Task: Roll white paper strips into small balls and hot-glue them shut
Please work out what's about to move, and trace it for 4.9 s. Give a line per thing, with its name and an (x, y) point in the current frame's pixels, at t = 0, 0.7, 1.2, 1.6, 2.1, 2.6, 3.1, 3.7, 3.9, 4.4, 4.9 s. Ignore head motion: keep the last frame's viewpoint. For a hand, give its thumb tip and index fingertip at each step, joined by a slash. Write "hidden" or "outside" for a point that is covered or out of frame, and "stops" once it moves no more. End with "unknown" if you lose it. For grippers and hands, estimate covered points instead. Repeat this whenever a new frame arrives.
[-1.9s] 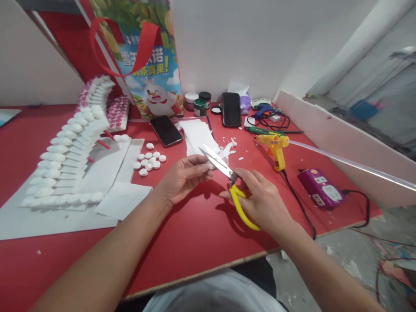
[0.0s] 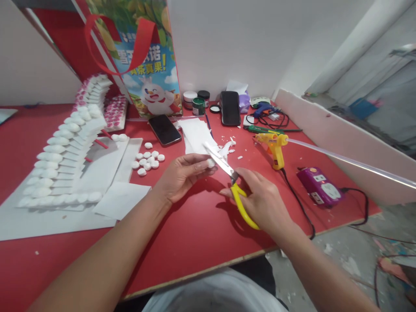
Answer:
yellow and red handled scissors: (234, 179) (248, 183) (250, 178) (252, 174) (248, 165) (249, 173) stops
small white paper ball: (211, 163) (171, 135) (172, 159) (167, 160) (158, 157) stops
white tissue paper sheet: (198, 135) (198, 135) (198, 135) (198, 135) (198, 135) (198, 135) (196, 137) (215, 161) (217, 164) (215, 160) (226, 166)
left hand: (213, 164)/(210, 159) (177, 136)/(170, 132) (175, 160)/(176, 160) (167, 159)/(168, 162) (166, 153)/(170, 152) (180, 146)/(176, 157) (191, 149)/(186, 157) (206, 157)/(199, 150) (204, 155)/(200, 154) (197, 153)/(200, 154) (190, 157)/(199, 150)
right hand: (226, 184)/(234, 175) (243, 186)/(250, 187) (246, 182)/(252, 179) (249, 180)/(257, 177) (250, 170)/(255, 169) (232, 147)/(228, 150) (211, 133)/(209, 137) (222, 130)/(216, 143) (207, 160)/(213, 159) (217, 150)/(212, 146) (222, 150)/(216, 149)

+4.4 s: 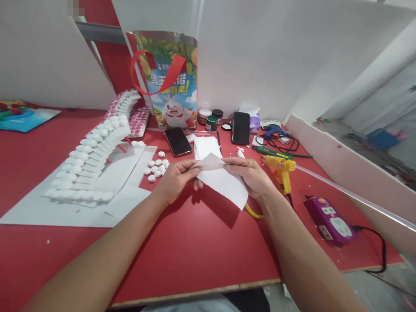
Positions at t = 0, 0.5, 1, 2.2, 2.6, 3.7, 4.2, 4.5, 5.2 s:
white tissue paper sheet: (222, 180) (224, 185) (224, 191) (223, 187) (224, 184) (225, 201) stops
left hand: (204, 169)/(207, 170) (198, 172)/(206, 166) (210, 175)/(211, 183) (206, 179)/(213, 174) (198, 175)/(208, 172) (211, 181)/(211, 181) (208, 182)/(211, 182) (207, 181)/(211, 181) (209, 177)/(208, 177)
right hand: (224, 168)/(219, 163) (229, 169)/(223, 168) (227, 176)/(217, 178) (216, 180)/(212, 170) (225, 177)/(219, 178) (208, 193)/(202, 194) (209, 192)/(201, 195) (209, 188)/(202, 187) (206, 189)/(201, 187)

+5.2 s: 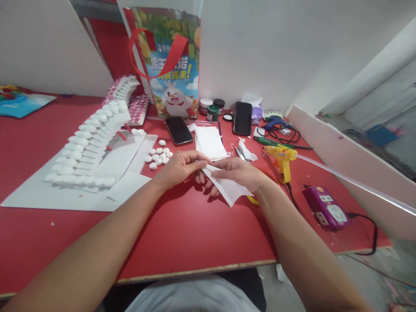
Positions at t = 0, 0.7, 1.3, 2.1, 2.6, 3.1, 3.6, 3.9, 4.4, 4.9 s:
white tissue paper sheet: (227, 185) (229, 184) (231, 186) (236, 187) (235, 185) (235, 186) (237, 189) (239, 190) (229, 183) (229, 187)
left hand: (211, 164)/(210, 165) (208, 167)/(211, 168) (212, 167)/(208, 167) (209, 170)/(207, 176) (210, 166)/(209, 173) (215, 168)/(207, 176) (213, 170)/(207, 177) (212, 172)/(207, 178) (206, 164)/(207, 175) (211, 164)/(207, 173)
right hand: (209, 175)/(203, 175) (211, 168)/(207, 173) (207, 170)/(211, 173) (209, 171)/(220, 173) (213, 168)/(220, 170) (211, 170)/(218, 172) (212, 171)/(217, 173) (214, 171)/(219, 171) (211, 168)/(211, 172) (215, 166)/(218, 169)

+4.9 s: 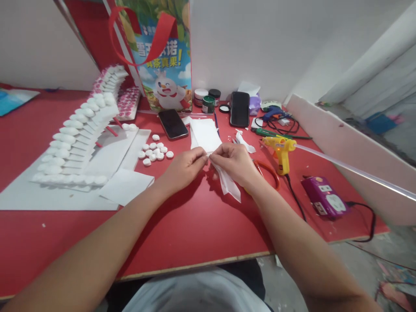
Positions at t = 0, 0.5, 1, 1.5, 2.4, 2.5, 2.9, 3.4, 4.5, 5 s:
white tissue paper sheet: (227, 180) (222, 180) (217, 177) (223, 177) (223, 174) (223, 174) (220, 173) (221, 175) (220, 174) (222, 170)
left hand: (207, 158)/(203, 167) (206, 157)/(205, 164) (204, 150)/(209, 155) (205, 149)/(210, 153) (206, 151)/(209, 156) (206, 151)/(210, 157) (203, 149)/(206, 155) (204, 154)/(212, 148) (208, 151)/(209, 152) (208, 149)/(208, 149)
right hand: (211, 159)/(214, 162) (210, 157)/(214, 158) (208, 144)/(209, 154) (206, 148)/(207, 153) (205, 151)/(213, 154) (206, 152)/(214, 154) (204, 152)/(210, 154) (205, 150)/(211, 153) (206, 148)/(211, 154) (208, 143)/(208, 150)

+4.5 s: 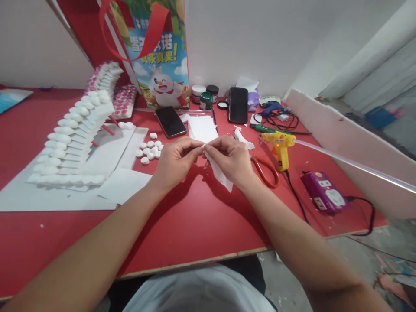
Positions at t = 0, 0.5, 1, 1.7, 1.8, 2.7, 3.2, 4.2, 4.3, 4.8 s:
white tissue paper sheet: (219, 171) (221, 167) (222, 169) (217, 168) (217, 168) (221, 170) (219, 162) (221, 169) (221, 169) (219, 160)
right hand: (204, 145)/(209, 151) (207, 140)/(207, 147) (203, 149)/(211, 152) (202, 145)/(208, 150) (202, 145)/(208, 149) (213, 138)/(203, 148) (200, 145)/(206, 147) (207, 145)/(210, 149) (206, 145)/(210, 148) (205, 138)/(208, 146)

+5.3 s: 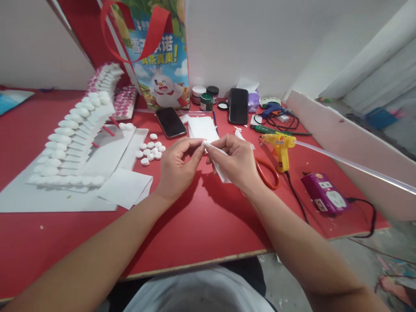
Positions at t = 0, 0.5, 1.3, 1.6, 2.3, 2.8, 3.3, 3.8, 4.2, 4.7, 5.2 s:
white tissue paper sheet: (219, 167) (219, 165) (218, 159) (213, 155) (212, 159) (208, 150) (213, 157) (214, 156) (208, 152) (209, 154) (211, 155)
left hand: (206, 145)/(207, 144) (207, 147)/(209, 145) (203, 144)/(207, 144) (205, 144)/(206, 143) (205, 147)/(211, 143) (208, 148)/(214, 151) (200, 143)/(204, 147) (202, 145)/(206, 147) (204, 145)/(206, 147) (204, 147)/(209, 143) (208, 149)/(214, 147)
right hand: (199, 144)/(210, 152) (203, 145)/(210, 150) (209, 139)/(203, 149) (202, 145)/(199, 153) (208, 146)/(208, 160) (207, 147)/(203, 158) (215, 137)/(202, 151) (206, 142)/(203, 151) (200, 146)/(208, 151) (204, 146)/(206, 154) (207, 150)/(210, 158)

